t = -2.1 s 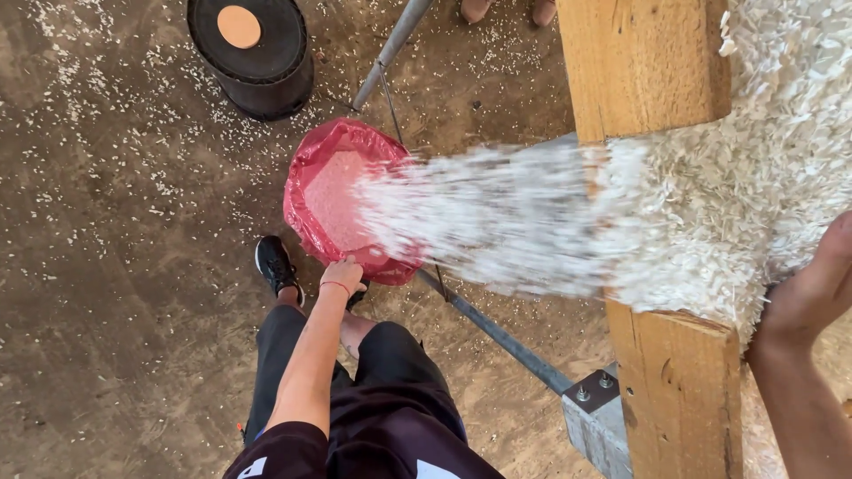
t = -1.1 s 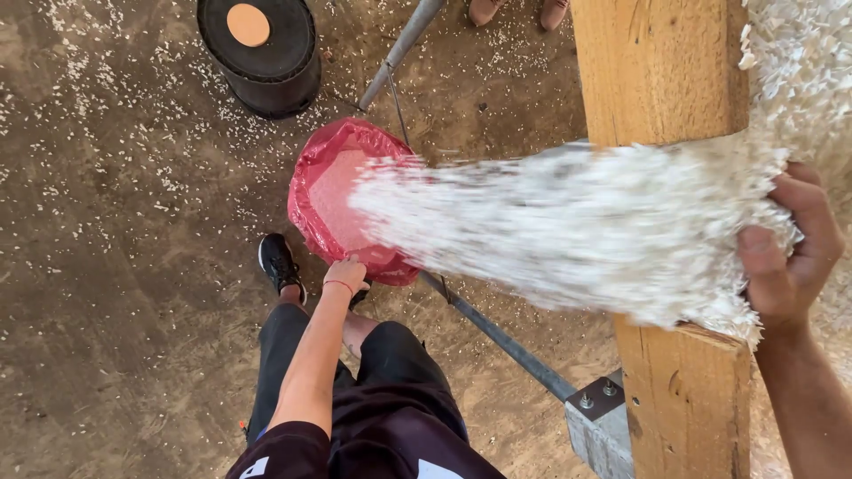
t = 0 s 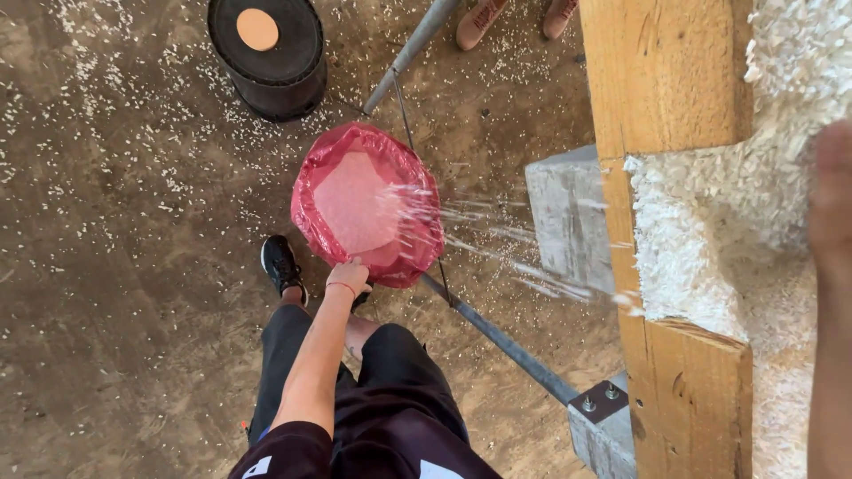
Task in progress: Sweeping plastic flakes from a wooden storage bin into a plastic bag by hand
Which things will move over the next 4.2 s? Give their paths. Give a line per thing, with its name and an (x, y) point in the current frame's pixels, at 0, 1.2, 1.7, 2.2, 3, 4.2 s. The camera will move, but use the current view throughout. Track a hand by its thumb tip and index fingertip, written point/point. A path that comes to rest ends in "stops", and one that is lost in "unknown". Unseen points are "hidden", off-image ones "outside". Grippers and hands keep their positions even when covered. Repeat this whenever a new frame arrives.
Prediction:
pile of white plastic flakes: (732, 226) (682, 235) (716, 239) (707, 237) (695, 235) (776, 245)
right hand: (827, 125)/(806, 125) (720, 223)/(736, 168) (828, 276)/(748, 199) unknown

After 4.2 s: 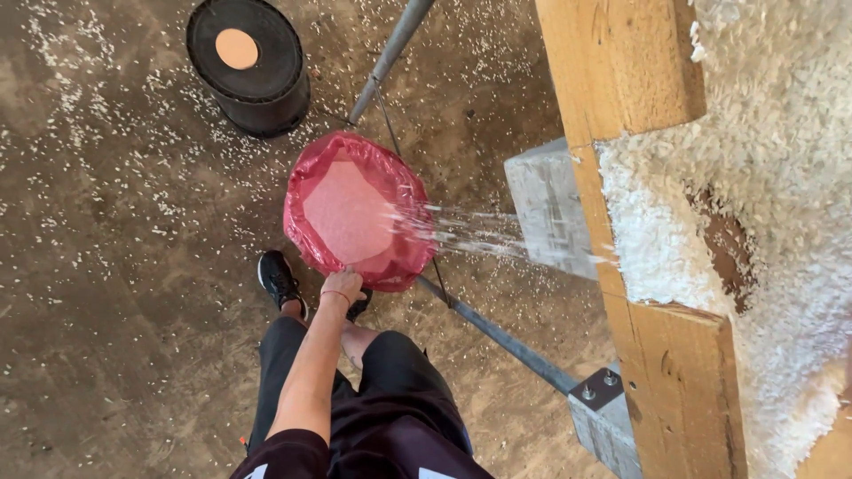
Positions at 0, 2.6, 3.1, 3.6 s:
pile of white plastic flakes: (759, 213) hidden (700, 188) (676, 205)

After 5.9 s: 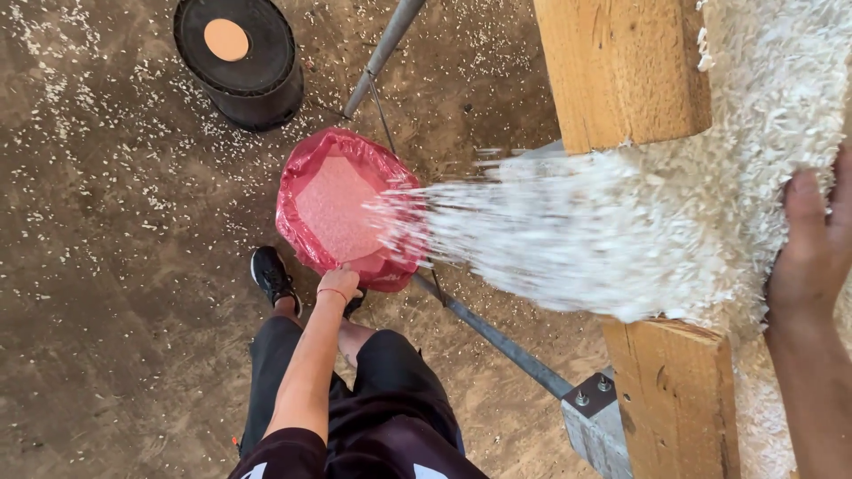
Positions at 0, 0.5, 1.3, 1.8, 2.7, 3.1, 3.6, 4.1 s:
pile of white plastic flakes: (712, 213) (678, 225) (750, 227) (740, 220) (684, 222) (664, 222) (753, 223) (750, 226)
right hand: (806, 177)/(845, 150) (748, 190)/(764, 136) unknown

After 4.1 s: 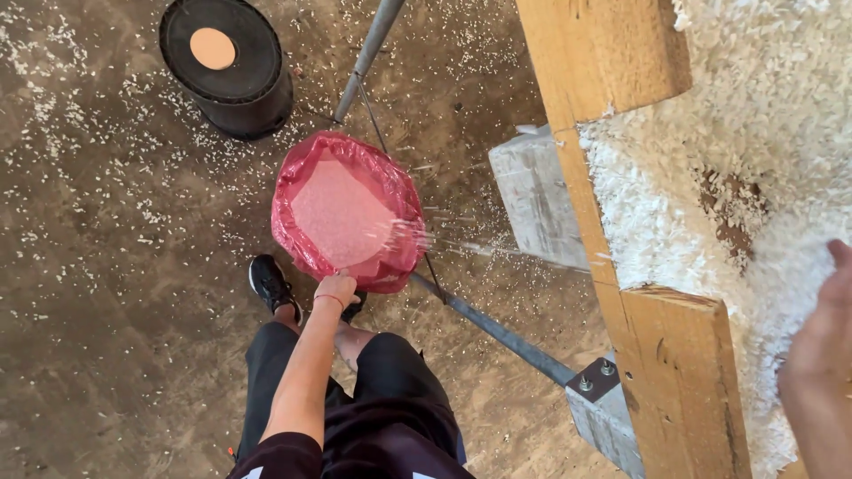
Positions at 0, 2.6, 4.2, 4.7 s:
pile of white plastic flakes: (745, 206) (691, 198) (734, 209) (717, 214)
right hand: outside/(837, 235) (757, 68)/(751, 23) (785, 354)/(780, 303) (802, 265)/(791, 228)

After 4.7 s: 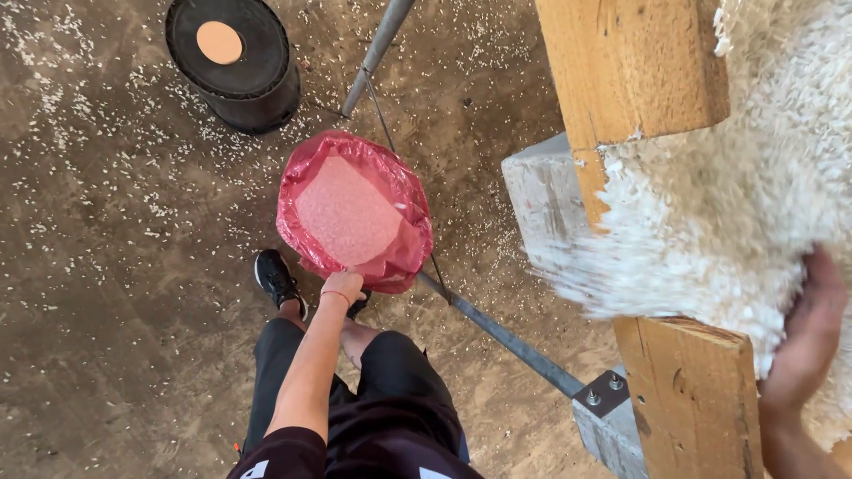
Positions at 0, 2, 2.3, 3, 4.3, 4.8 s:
pile of white plastic flakes: (732, 220) hidden hidden (699, 220) (745, 208) (734, 209)

